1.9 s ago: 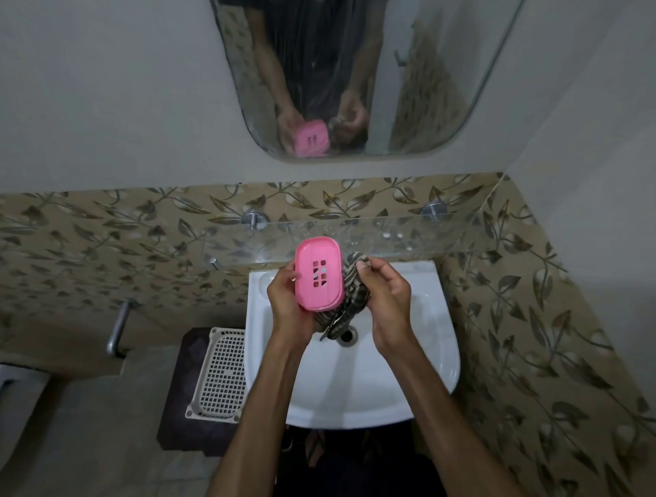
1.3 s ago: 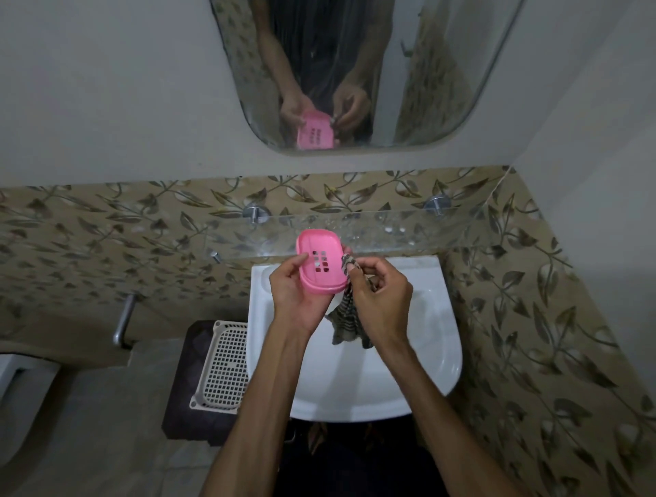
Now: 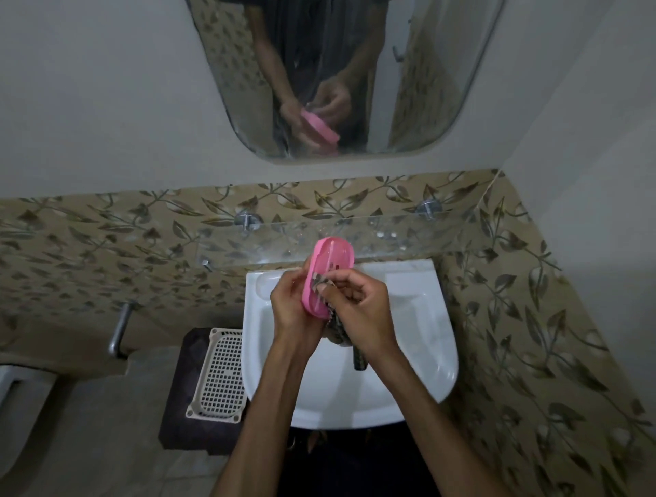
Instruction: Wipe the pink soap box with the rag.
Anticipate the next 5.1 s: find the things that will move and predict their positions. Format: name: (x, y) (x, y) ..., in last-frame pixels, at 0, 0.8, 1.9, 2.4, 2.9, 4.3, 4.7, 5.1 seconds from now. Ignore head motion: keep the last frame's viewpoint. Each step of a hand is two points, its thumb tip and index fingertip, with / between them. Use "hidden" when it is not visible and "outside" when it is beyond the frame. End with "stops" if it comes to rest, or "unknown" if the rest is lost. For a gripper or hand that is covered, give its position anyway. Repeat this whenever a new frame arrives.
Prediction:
pink slotted soap box: (327, 270) (322, 250) (316, 277) (319, 283) (322, 279) (320, 279) (321, 279) (335, 288)
dark striped rag: (338, 328) (329, 315) (339, 330) (345, 324) (357, 276) (355, 304) (345, 341) (363, 293)
left hand: (308, 268)/(333, 266) (304, 256)/(337, 256) (307, 259)/(328, 248) (304, 264)/(332, 257) (300, 251)/(331, 249) (300, 249)/(319, 242) (307, 253)/(339, 249) (331, 252)/(357, 257)
right hand: (323, 286)/(321, 280) (310, 273)/(309, 267) (323, 248)/(325, 236) (325, 249)/(326, 241) (340, 262)/(339, 261) (341, 291)/(340, 281) (343, 281)/(339, 276) (352, 260)/(348, 254)

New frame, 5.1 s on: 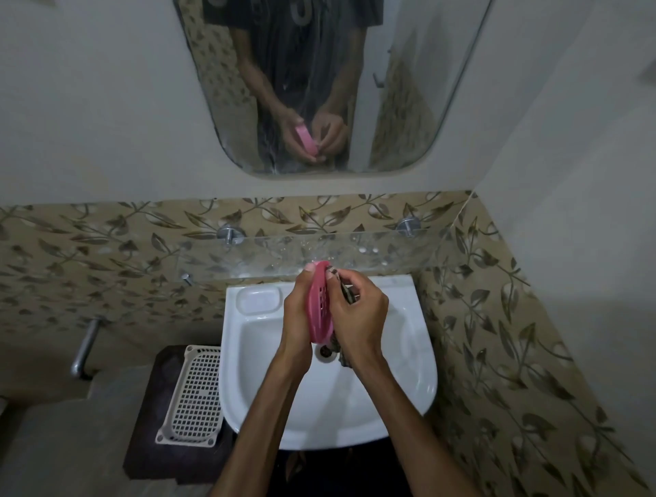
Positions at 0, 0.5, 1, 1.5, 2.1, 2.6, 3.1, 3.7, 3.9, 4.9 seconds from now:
pink slotted soap box: (320, 302) (302, 286) (284, 275) (293, 276) (288, 275) (285, 265) (277, 291) (288, 281) (289, 275) (306, 295)
dark striped rag: (346, 307) (329, 364) (316, 327) (333, 354) (301, 355) (297, 321) (314, 342) (311, 361) (308, 361) (317, 338)
left hand: (316, 266)/(341, 272) (285, 260)/(310, 258) (255, 248)/(303, 251) (281, 238)/(310, 257) (268, 250)/(294, 258) (275, 264)/(291, 256) (261, 264)/(298, 264) (266, 258)/(294, 255) (271, 254)/(301, 261) (293, 253)/(312, 267)
right hand: (336, 274)/(333, 269) (325, 305)/(317, 299) (308, 307)/(302, 296) (314, 313)/(299, 310) (298, 314)/(287, 312) (288, 278)/(285, 266) (294, 259)/(290, 247) (312, 307)/(306, 318) (301, 285)/(295, 276) (308, 273)/(304, 261)

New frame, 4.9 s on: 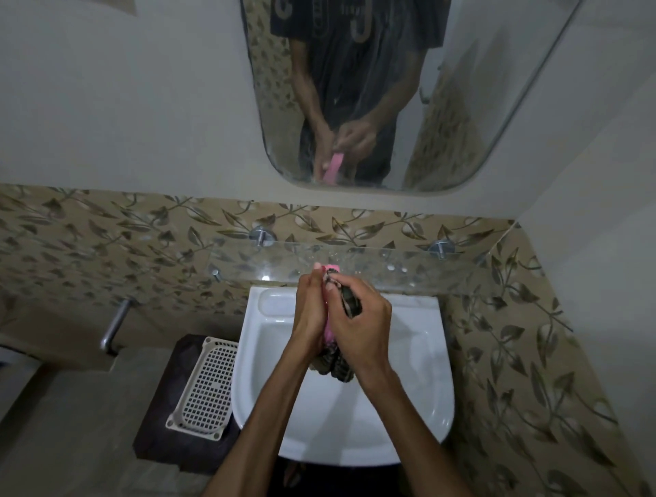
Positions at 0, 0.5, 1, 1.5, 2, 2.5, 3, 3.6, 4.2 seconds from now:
pink slotted soap box: (329, 307) (335, 279) (316, 278) (326, 293) (331, 313) (332, 327) (324, 301) (328, 324) (333, 351)
dark striped rag: (336, 354) (329, 359) (326, 365) (339, 334) (355, 354) (342, 357) (330, 367) (342, 355) (343, 379)
left hand: (321, 263)/(339, 280) (325, 255)/(337, 273) (313, 268)/(324, 285) (320, 281)/(335, 293) (324, 286)/(337, 296) (310, 287)/(328, 305) (312, 281)/(322, 297) (310, 287)/(322, 312) (312, 284)/(326, 313)
right hand: (335, 286)/(333, 274) (333, 302)/(329, 295) (328, 306)/(326, 299) (339, 314)/(337, 302) (338, 295)/(336, 285) (341, 303)/(341, 294) (329, 320)/(328, 311) (328, 300)/(325, 296) (336, 312)/(327, 303)

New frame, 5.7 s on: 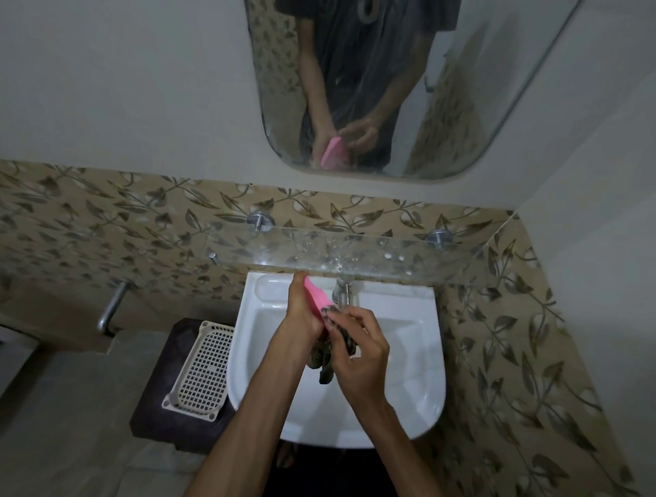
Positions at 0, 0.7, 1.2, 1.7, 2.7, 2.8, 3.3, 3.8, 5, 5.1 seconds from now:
pink slotted soap box: (318, 298) (322, 309) (323, 300) (324, 293) (329, 298) (328, 300) (320, 289) (322, 302) (312, 310) (311, 311)
left hand: (315, 269)/(337, 291) (309, 286)/(323, 299) (294, 279)/(307, 294) (305, 275)/(321, 285) (316, 260)/(333, 283) (315, 263)/(329, 286) (318, 268)/(339, 286) (337, 274)/(339, 297) unknown
right hand: (337, 323)/(332, 307) (333, 303)/(327, 291) (321, 293)/(311, 284) (336, 329)/(327, 308) (344, 295)/(345, 279) (343, 311)/(344, 294) (327, 323)/(327, 307) (340, 327)/(332, 313) (331, 320)/(330, 303) (333, 317)/(333, 301)

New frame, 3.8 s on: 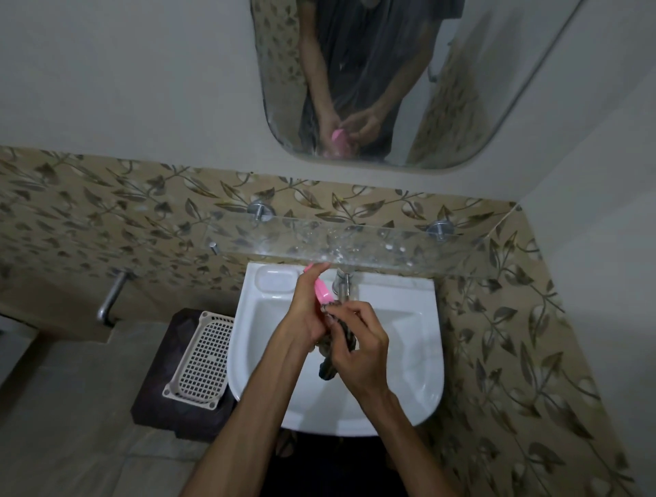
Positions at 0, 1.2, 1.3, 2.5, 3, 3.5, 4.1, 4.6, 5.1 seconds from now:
pink slotted soap box: (323, 292) (313, 300) (312, 301) (321, 281) (321, 272) (322, 297) (306, 325) (317, 315) (312, 312)
dark striped rag: (329, 354) (329, 344) (329, 343) (345, 324) (332, 347) (338, 353) (329, 344) (328, 355) (323, 350)
right hand: (341, 318)/(333, 304) (332, 309)/(332, 293) (334, 307)/(334, 291) (339, 297)/(339, 280) (332, 307)/(334, 285) (338, 320)/(330, 304) (345, 321)/(339, 319) (320, 344)/(318, 342) (322, 338)/(316, 332)

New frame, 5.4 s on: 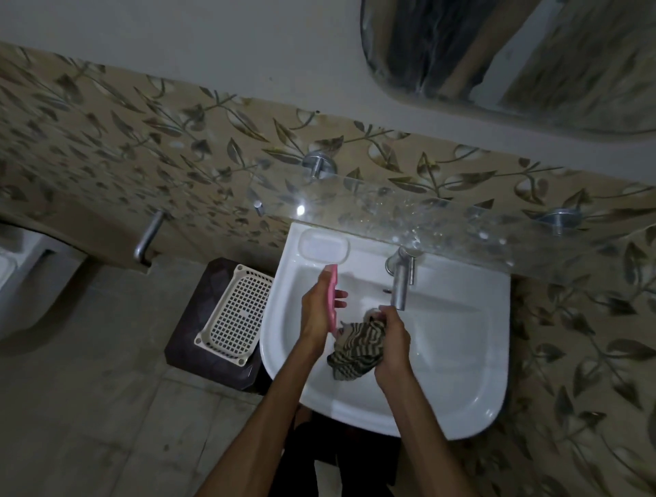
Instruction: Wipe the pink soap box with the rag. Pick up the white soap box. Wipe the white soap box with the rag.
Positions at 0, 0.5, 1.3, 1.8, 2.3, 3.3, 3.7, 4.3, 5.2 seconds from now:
pink slotted soap box: (332, 298) (297, 262) (328, 258) (323, 252) stops
dark striped rag: (358, 348) (336, 287) (355, 314) (357, 317) (378, 329) (399, 302) (408, 307) (396, 287) (386, 325)
white soap box: (323, 246) (323, 245) (357, 262) (345, 272) (357, 295) (364, 294) (366, 303) (373, 302) (369, 282)
left hand: (330, 266)/(342, 281) (304, 261)/(299, 267) (333, 278)/(340, 232) (321, 297)/(313, 256) (361, 323)/(356, 267) (372, 282)/(364, 259) (382, 293)/(363, 263) (373, 271)/(405, 275) (358, 259)/(384, 272)
right hand: (371, 312)/(367, 319) (338, 254)/(342, 264) (367, 284)/(364, 293) (366, 288)/(371, 301) (368, 288)/(385, 310) (394, 275)/(396, 284) (408, 270)/(410, 267) (384, 277)/(391, 295) (370, 326)/(362, 316)

